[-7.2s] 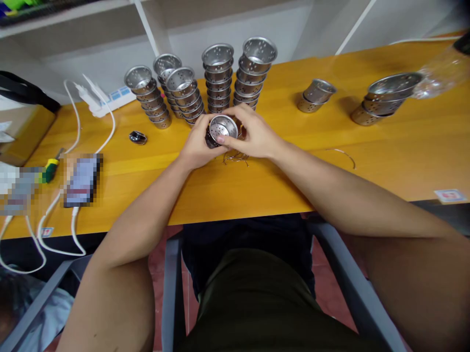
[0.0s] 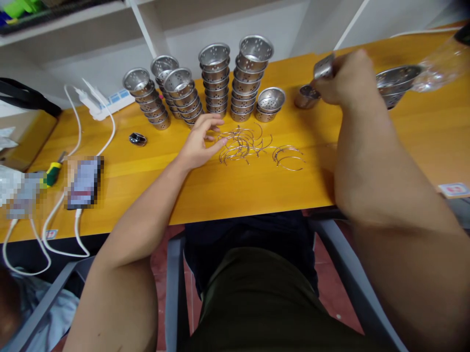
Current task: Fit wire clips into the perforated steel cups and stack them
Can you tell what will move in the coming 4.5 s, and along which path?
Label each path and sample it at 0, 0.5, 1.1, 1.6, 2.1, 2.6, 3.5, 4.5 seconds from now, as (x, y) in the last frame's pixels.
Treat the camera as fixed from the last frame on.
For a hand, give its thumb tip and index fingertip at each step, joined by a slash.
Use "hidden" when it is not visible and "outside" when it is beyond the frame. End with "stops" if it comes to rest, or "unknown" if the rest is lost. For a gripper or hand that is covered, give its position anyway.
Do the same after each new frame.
perforated steel cup: (325, 67) (218, 125) (219, 131) (217, 125) (213, 118) (307, 34) (274, 94) (274, 94)
perforated steel cup: (307, 97) (307, 97) (307, 97) (307, 97) (307, 97) (307, 97) (310, 90) (219, 127)
left hand: (226, 143)/(223, 125) (227, 149)/(215, 106) (231, 153)/(221, 116) (227, 146)/(216, 110) (216, 141)/(201, 107) (223, 141)/(219, 121) (227, 143)/(221, 123) (230, 149)/(218, 115)
right hand: (304, 87)/(308, 95) (208, 150)/(208, 143) (223, 144)/(224, 144) (222, 132)/(224, 127) (229, 135)/(224, 115) (297, 39)/(285, 52) (302, 102)/(305, 106) (224, 146)/(222, 141)

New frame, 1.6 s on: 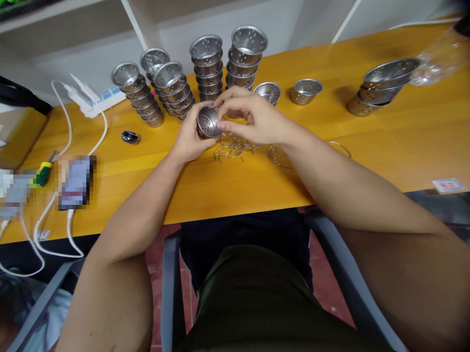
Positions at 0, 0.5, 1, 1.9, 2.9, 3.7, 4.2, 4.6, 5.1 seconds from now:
perforated steel cup: (209, 122) (205, 115) (298, 24) (265, 90) stops
perforated steel cup: (305, 92) (305, 92) (305, 92) (305, 84) (210, 125) (199, 117) (240, 43) (271, 73) (270, 75)
perforated steel cup: (391, 72) (391, 72) (391, 72) (391, 72) (391, 72) (391, 72) (391, 72) (391, 72) (380, 71)
left hand: (222, 143)/(210, 106) (210, 138)/(195, 104) (218, 138)/(214, 118) (221, 141)/(216, 120) (224, 147)/(212, 111) (212, 137)/(196, 106) (207, 136)/(211, 108) (216, 134)/(215, 116) (219, 137)/(216, 118)
right hand: (213, 130)/(218, 125) (223, 132)/(217, 111) (292, 31)/(279, 45) (298, 97)/(301, 102) (218, 144)/(216, 138) (223, 138)/(221, 122) (227, 135)/(223, 129) (265, 90)/(265, 93) (353, 51)/(358, 32)

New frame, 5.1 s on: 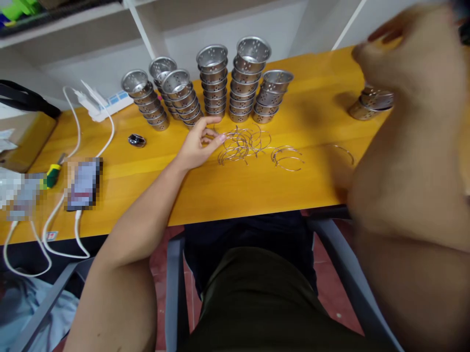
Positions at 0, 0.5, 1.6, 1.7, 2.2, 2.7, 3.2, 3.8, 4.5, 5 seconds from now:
perforated steel cup: (380, 77) (374, 76) (220, 142) (221, 141) (224, 142) (213, 124) (333, 17) (281, 71) (278, 75) (278, 75)
perforated steel cup: (376, 99) (352, 93) (208, 145) (207, 145) (207, 146) (204, 141) (206, 139) (211, 138) (220, 142) (207, 128)
perforated steel cup: (363, 111) (345, 106) (309, 122) stops
left hand: (224, 140)/(220, 122) (223, 143)/(222, 125) (229, 168)/(226, 137) (231, 168)/(227, 139) (228, 164)/(220, 137) (217, 140)/(206, 119) (219, 141)/(214, 118) (223, 161)/(215, 114) (232, 167)/(227, 124) (220, 147)/(206, 115)
right hand: (353, 58)/(358, 40) (339, 114)/(341, 97) (226, 162)/(233, 155) (228, 162)/(237, 154) (228, 144)/(239, 134) (226, 148)/(226, 124) (329, 28)/(298, 34) (274, 79)/(274, 67) (224, 155)/(228, 153) (232, 130)/(230, 126)

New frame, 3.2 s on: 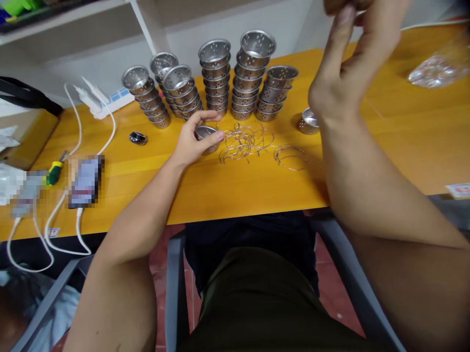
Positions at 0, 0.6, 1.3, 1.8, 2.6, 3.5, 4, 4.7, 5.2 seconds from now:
perforated steel cup: (344, 6) (286, 66) (282, 71) stops
perforated steel cup: (207, 137) (213, 137) (222, 140) (208, 126) (290, 49) (295, 48) stops
perforated steel cup: (308, 121) (308, 121) (308, 121) (308, 121) (308, 121) (245, 126) (219, 128) (218, 133) (213, 125)
left hand: (221, 140)/(215, 116) (225, 159)/(217, 112) (233, 166)/(229, 122) (221, 146)/(207, 112) (222, 140)/(218, 118) (230, 153)/(226, 126) (234, 154)/(223, 114) (230, 155)/(223, 122) (224, 140)/(212, 118)
right hand: (337, 20)/(304, 27) (278, 76)/(278, 62) (226, 153)/(230, 152) (234, 128)/(232, 124) (295, 64)/(284, 67) unknown

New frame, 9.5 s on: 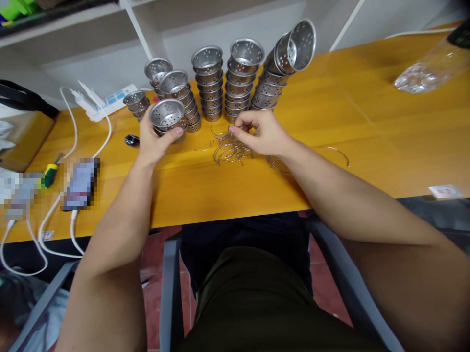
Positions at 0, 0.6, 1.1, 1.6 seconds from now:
short stack of perforated steel cups: (167, 116) (185, 132) (189, 131) (191, 129)
curved wire clip: (220, 132) (219, 134) (238, 132) (243, 129)
left hand: (189, 127)/(178, 102) (198, 147)/(187, 126) (202, 145)/(192, 124) (202, 143)/(193, 124)
right hand: (221, 132)/(238, 136) (223, 144)/(234, 145) (239, 133)/(242, 129) (241, 131)/(245, 127)

